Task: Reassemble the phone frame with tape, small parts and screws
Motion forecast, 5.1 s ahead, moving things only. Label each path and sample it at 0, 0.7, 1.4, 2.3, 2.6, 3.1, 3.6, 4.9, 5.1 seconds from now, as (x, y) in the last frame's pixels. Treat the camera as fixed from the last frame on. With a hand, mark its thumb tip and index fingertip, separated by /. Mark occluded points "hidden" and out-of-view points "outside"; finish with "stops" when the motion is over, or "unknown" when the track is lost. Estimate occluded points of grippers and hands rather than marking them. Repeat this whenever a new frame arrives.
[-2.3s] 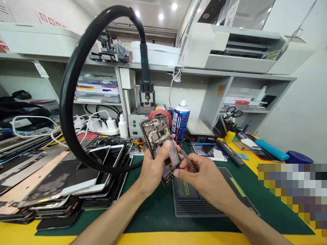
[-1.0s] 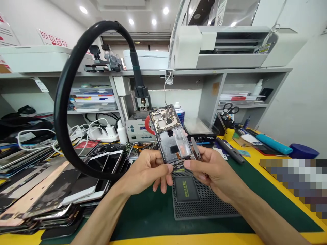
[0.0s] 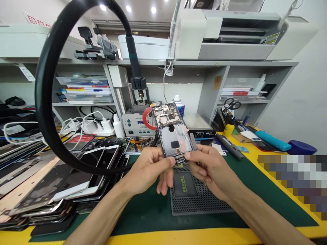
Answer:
opened phone frame: (173, 133) (173, 137) (179, 125) (165, 123) (170, 130) (170, 134) (164, 130) (181, 187) (182, 186)
metal tweezers: (194, 144) (191, 145) (205, 142) (206, 142) (194, 144) (196, 143) (196, 138) (250, 175) (250, 175)
left hand: (177, 159)/(173, 183) (176, 158)/(176, 170) (177, 163)/(173, 168) (174, 156)/(169, 169) (174, 155)/(172, 171) (175, 158)/(178, 171) (175, 155)/(179, 168) (213, 188)/(210, 191) (223, 199)/(226, 210)
right hand: (183, 153)/(184, 156) (181, 155)/(183, 156) (191, 146)/(194, 155) (191, 147)/(192, 147) (184, 152)/(197, 160) (182, 153)/(189, 161) (188, 143)/(190, 149) (220, 153)/(218, 147) (220, 143)/(219, 138)

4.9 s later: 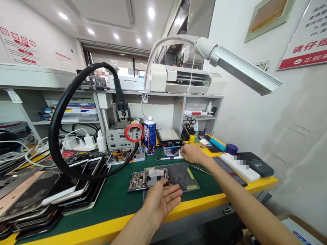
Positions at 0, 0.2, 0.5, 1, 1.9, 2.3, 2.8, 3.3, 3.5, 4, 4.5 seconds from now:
gray precision screwdriver: hidden hidden hidden hidden (183, 126) (165, 150) (167, 150) (167, 145) stops
left hand: (169, 177)/(171, 182) (171, 180)/(176, 190) (147, 165)/(146, 165) (141, 189)/(151, 167) (145, 187)/(149, 168) (154, 161)/(152, 158) (159, 158)/(157, 156) (157, 156)/(155, 159) stops
right hand: (180, 156)/(180, 152) (181, 149)/(181, 145) (195, 134)/(198, 132) (188, 124)/(190, 122) (178, 120)/(180, 122) (163, 141)/(164, 144) (165, 145)/(166, 145) (164, 142)/(168, 134) stops

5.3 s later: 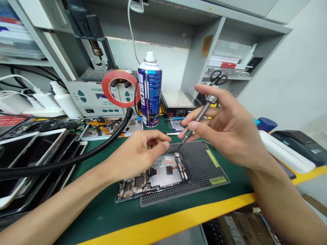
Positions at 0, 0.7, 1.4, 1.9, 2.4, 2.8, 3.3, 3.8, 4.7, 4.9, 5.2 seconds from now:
opened phone frame: (152, 177) (172, 174) stops
gray precision screwdriver: (197, 121) (205, 153) (204, 169) (201, 168) (200, 167) (200, 170) (202, 172) (202, 172) (202, 172) (200, 175) (201, 177)
left hand: (173, 144)/(172, 149) (176, 187)/(185, 187) (173, 189)/(186, 184) (175, 191)/(187, 184) stops
right hand: (191, 125)/(195, 89) (200, 165)/(195, 126) (200, 185)/(190, 149) (201, 183)/(192, 161) (194, 179)/(196, 165) (196, 183)/(197, 169) (193, 184)/(195, 170) (195, 184)/(193, 164) (202, 184)/(196, 171) (201, 189)/(193, 171) (203, 189)/(190, 168)

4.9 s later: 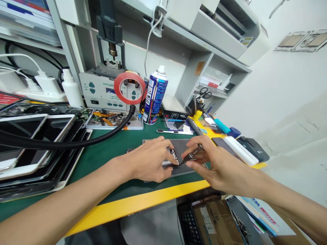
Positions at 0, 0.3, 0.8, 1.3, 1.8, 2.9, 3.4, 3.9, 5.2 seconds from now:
opened phone frame: (168, 159) (168, 160) (168, 159) (168, 160) (167, 160) (167, 151) (169, 139) (177, 114) (152, 128)
gray precision screwdriver: (192, 154) (193, 155) (194, 153) (194, 154) (197, 152) (179, 120) hidden hidden hidden
left hand: (172, 169)/(180, 166) (172, 169)/(181, 166) (172, 170)/(181, 167) (172, 171)/(180, 167) (172, 171)/(180, 166) (161, 166)/(169, 136) (162, 145)/(179, 124) (145, 94)/(155, 107) (140, 108)/(160, 115)
right hand: (192, 162)/(188, 151) (193, 163)/(186, 149) (194, 163)/(186, 147) (195, 162)/(186, 140) (199, 154)/(197, 129) (177, 122)/(174, 119) (172, 133)/(167, 129) (183, 127)/(172, 119) (157, 131)/(155, 134)

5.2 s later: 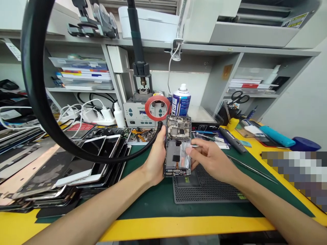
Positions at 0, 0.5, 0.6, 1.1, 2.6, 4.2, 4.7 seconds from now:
opened phone frame: (178, 146) (177, 145) (177, 145) (174, 143) (175, 144) (190, 175) (187, 178)
left hand: (166, 127)/(186, 132) (166, 127)/(183, 129) (165, 127)/(183, 129) (163, 125)/(185, 131) (161, 125)/(188, 138) (169, 190)/(175, 160) (166, 189)/(173, 162)
right hand: (184, 150)/(182, 152) (180, 153)/(180, 149) (179, 156)/(179, 150) (181, 167)/(176, 144) (177, 164)/(176, 146) (201, 166)/(195, 165) (218, 141)/(219, 143)

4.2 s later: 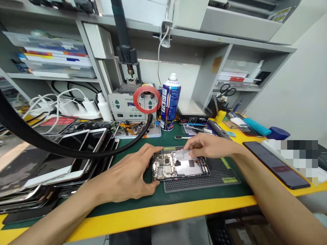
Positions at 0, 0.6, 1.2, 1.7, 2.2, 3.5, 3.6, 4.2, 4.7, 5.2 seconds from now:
gray precision screwdriver: hidden (203, 128) (225, 110) (236, 92) hidden hidden hidden hidden hidden hidden
gray precision screwdriver: hidden hidden hidden hidden hidden hidden (198, 119) (179, 131) (183, 134) (177, 136)
left hand: (158, 181)/(165, 152) (155, 181)/(163, 153) (155, 179)/(162, 153) (154, 178)/(163, 154) (155, 179)/(164, 155) (155, 180)/(160, 151) (155, 182)/(160, 152) (167, 184)/(169, 156) (162, 186)/(168, 160) (162, 184)/(166, 165)
right hand: (190, 156)/(184, 156) (207, 132)/(208, 134) (217, 111)/(217, 107) (230, 86)/(233, 84) (220, 89)/(223, 88) (199, 130)/(198, 125) (200, 123)/(199, 120) (173, 134)/(170, 129) (181, 142)/(190, 111) (176, 147)/(180, 117)

